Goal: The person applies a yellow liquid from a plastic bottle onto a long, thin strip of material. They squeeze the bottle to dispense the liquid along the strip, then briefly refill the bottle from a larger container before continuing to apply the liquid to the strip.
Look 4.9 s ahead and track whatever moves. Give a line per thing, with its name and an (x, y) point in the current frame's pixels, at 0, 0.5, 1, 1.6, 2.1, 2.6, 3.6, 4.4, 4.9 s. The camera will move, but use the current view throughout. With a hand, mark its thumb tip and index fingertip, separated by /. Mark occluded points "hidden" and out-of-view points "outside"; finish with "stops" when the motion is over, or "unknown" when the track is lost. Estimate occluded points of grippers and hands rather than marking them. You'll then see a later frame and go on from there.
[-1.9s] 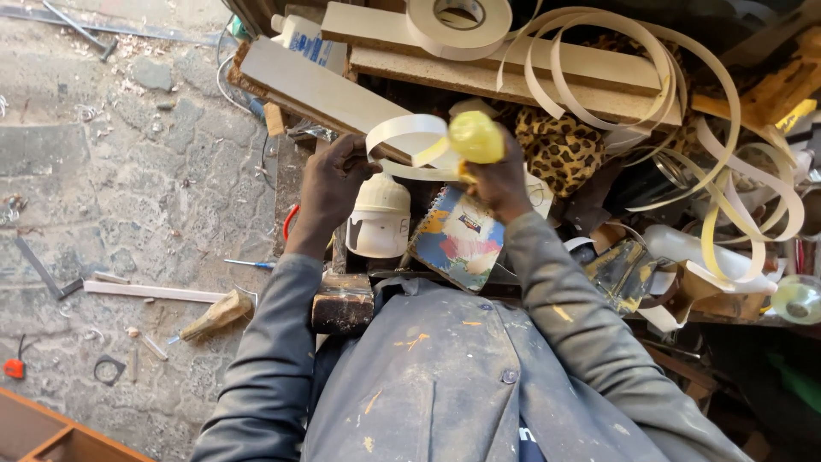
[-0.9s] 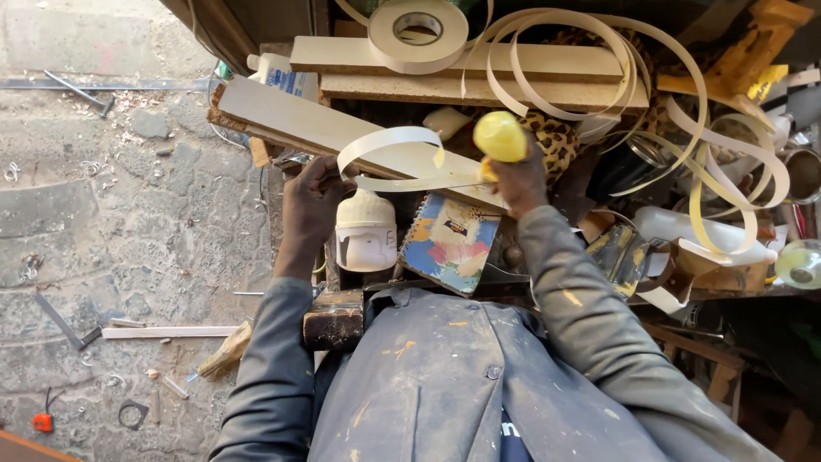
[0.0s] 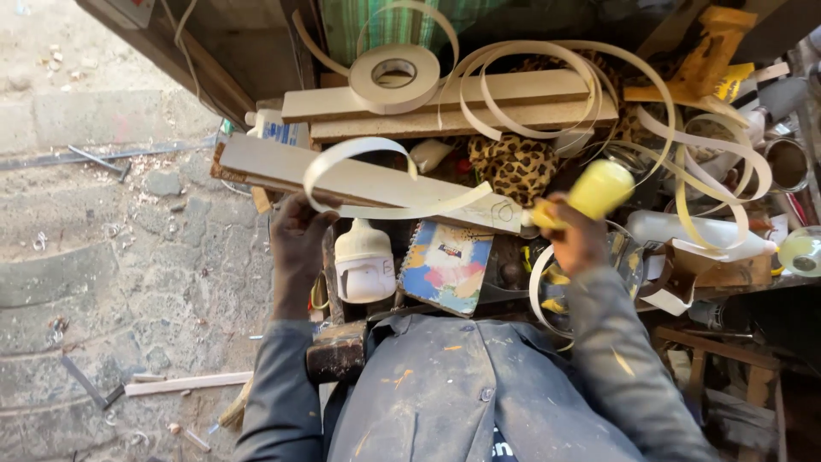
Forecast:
yellow plastic glue bottle: (590, 196) (765, 333) (757, 400) (764, 401) (789, 402) (795, 382) outside outside outside
white edge banding strip: (366, 149) (443, 39) (426, 30) stops
white edge banding strip: (539, 276) (539, 276) (539, 276) (539, 276) (564, 303) (567, 294) (668, 292) (584, 182) (572, 211)
white bottle cap: (527, 218) (678, 292) (687, 350) (694, 352) (706, 357) (705, 341) (732, 339) (800, 354) (750, 318)
left hand: (334, 208)/(324, 196) (488, 54)/(465, 48) (488, 121)/(439, 100) (577, 277)/(561, 258) (574, 287)/(568, 263) (577, 285)/(572, 263) (611, 230)/(601, 197) (465, 166)/(456, 143) (447, 196)/(443, 165)
right hand: (547, 205)/(555, 197) (734, 312)/(740, 313) (738, 377)/(739, 381) (748, 382)/(749, 381) (775, 389)/(773, 376) (780, 372)/(777, 359) outside outside outside

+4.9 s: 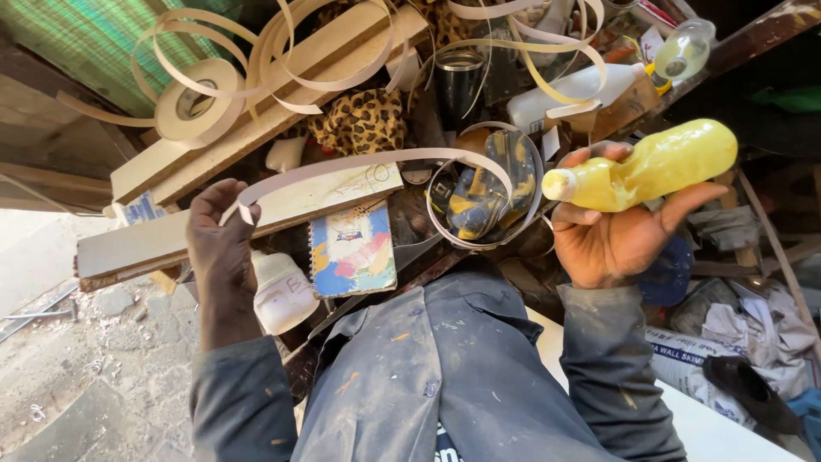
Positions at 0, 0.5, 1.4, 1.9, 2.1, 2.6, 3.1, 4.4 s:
yellow plastic glue bottle: (645, 167) (557, 181) (453, 264) (433, 213) (430, 212) (435, 221) (446, 220) (787, 81)
white edge banding strip: (398, 155) (416, 148) (444, 142) stops
white bottle cap: (557, 185) (452, 178) (402, 201) (376, 188) (373, 189) (382, 198) (393, 195) (533, 97)
left hand: (258, 211)/(234, 185) (433, 217)/(438, 176) (402, 216)/(433, 185) (393, 199)/(387, 170) (391, 202)/(362, 196) (397, 210)/(357, 174) (420, 204)/(383, 158) (529, 97)/(536, 88)
right hand: (717, 197)/(636, 151) (618, 216)/(541, 164) (468, 269)/(413, 256) (425, 238)/(437, 186) (425, 231)/(441, 184) (430, 246)/(435, 201) (443, 244)/(448, 197) (790, 91)/(765, 65)

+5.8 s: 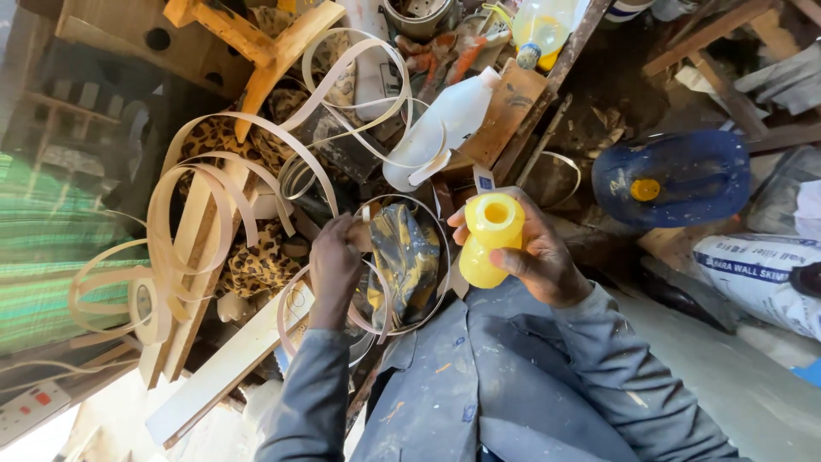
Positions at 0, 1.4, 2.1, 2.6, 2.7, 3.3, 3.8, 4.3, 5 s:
yellow plastic glue bottle: (491, 240) (381, 266) (373, 237) (391, 244) (399, 247) (396, 244) (394, 241) (391, 243) (375, 244)
clear plastic bottle: (544, 22) outside (389, 353) (406, 344) (406, 353) (395, 352) (402, 344) (389, 354) (391, 352)
dark grey bottle cap: (527, 56) (526, 54) (461, 310) (457, 307) (458, 325) (444, 317) (457, 302) (446, 313) (601, 158)
left hand: (346, 246)/(365, 223) (435, 256)/(402, 218) (380, 255)/(367, 213) (423, 268)/(398, 226) (429, 272)/(405, 230) (424, 265)/(403, 224) (426, 262)/(405, 232) (423, 264)/(402, 231) (406, 256)/(389, 256)
right hand: (494, 258)/(472, 205) (529, 31)/(520, 54) (441, 350)/(422, 315) (422, 361)/(431, 316) (431, 372)/(416, 341) (432, 340)/(411, 368) (426, 365)/(425, 310) (425, 366)/(406, 335) (412, 363)/(416, 325)

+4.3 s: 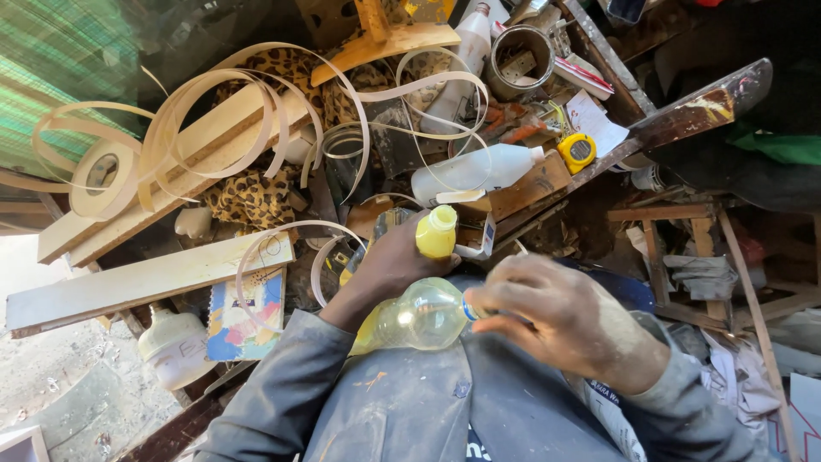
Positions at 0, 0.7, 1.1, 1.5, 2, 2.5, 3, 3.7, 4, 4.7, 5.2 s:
yellow plastic glue bottle: (436, 234) (425, 228) (288, 222) (310, 256) (326, 255) (329, 266) (246, 348) (185, 384) (204, 363) (171, 384) (180, 373)
clear plastic bottle: (416, 317) (415, 317) (616, 149) (593, 119) (595, 128) (591, 136) stops
dark grey bottle cap: (478, 304) (644, 244) (736, 211) (623, 182) (604, 195) (581, 211) (202, 393) (140, 423) (195, 378) (208, 374) (220, 367)
left hand: (457, 262)/(447, 229) (447, 249)/(431, 243) (338, 194)/(307, 184) (365, 246)/(335, 228) (378, 249)/(353, 228) (374, 264)/(349, 241) (258, 377)/(243, 333) (183, 413)/(171, 374) (190, 387)/(190, 353) (172, 396)/(165, 366) (175, 384)/(178, 357)
right hand: (473, 330)/(472, 300) (455, 326)/(464, 300) (703, 193)/(723, 193) (612, 168)/(624, 171) (626, 186)/(623, 190) (567, 209)/(582, 200) (207, 399)/(166, 384) (135, 435)/(136, 406) (172, 379)/(229, 373) (130, 440)/(159, 390) (133, 431)/(193, 368)

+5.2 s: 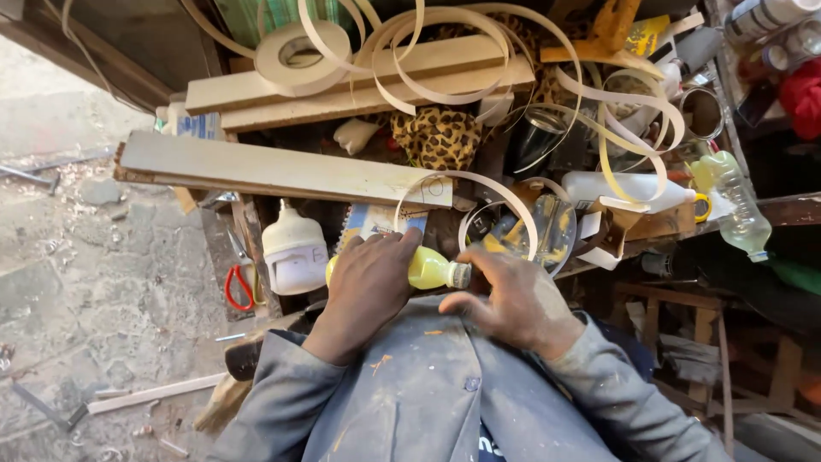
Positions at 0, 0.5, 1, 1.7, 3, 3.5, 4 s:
yellow plastic glue bottle: (408, 268) (404, 264) (428, 242) (455, 253) (528, 250) (663, 225) (664, 237)
dark grey bottle cap: (460, 275) (460, 267) (486, 260) (472, 260) (542, 289) (611, 196) (602, 217)
left hand: (399, 279)/(411, 252) (396, 273)/(410, 246) (422, 235)/(445, 224) (468, 280)/(477, 245) (501, 271)/(568, 206) (454, 285)/(459, 257) (420, 245)/(423, 239)
right hand: (436, 298)/(455, 264) (442, 267)/(470, 293) (487, 236)/(479, 269) (499, 260)/(502, 241) (542, 211)/(505, 229) (671, 235)/(662, 210) (672, 245)/(665, 221)

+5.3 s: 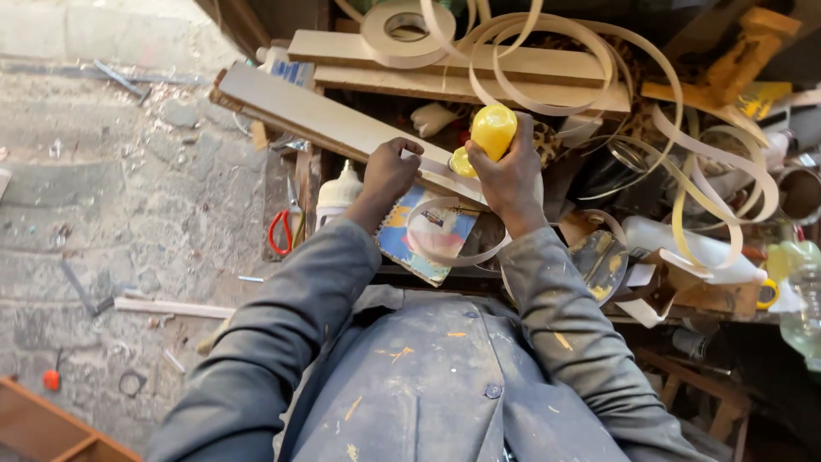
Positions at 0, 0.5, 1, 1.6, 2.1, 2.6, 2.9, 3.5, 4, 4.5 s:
yellow plastic glue bottle: (488, 137) (480, 128) (487, 237) (548, 222) (511, 154) (448, 146) (465, 144) (444, 152) (447, 141) (436, 145)
white edge banding strip: (449, 201) (434, 180) (444, 186) (532, 189) (588, 153) (522, 154) (524, 153) (525, 155) (528, 148) (532, 146)
dark grey bottle cap: hidden hidden (430, 238) (476, 224) (452, 176) hidden hidden hidden hidden hidden
left hand: (418, 161)/(422, 156) (410, 162)/(406, 163) (402, 179)/(405, 172) (411, 159)/(413, 171) (428, 195)/(422, 186) (416, 185)/(410, 179) (414, 179)/(406, 173) (416, 175)/(406, 171) (415, 176)/(412, 170) (407, 168)/(415, 164)
right hand: (469, 141)/(502, 120) (462, 121)/(508, 102) (512, 224)/(501, 224) (569, 195)/(581, 202) (494, 148)/(525, 136) (429, 157)/(454, 128) (446, 154)/(467, 128) (434, 150)/(436, 129) (443, 145)/(441, 125) (424, 150)/(432, 129)

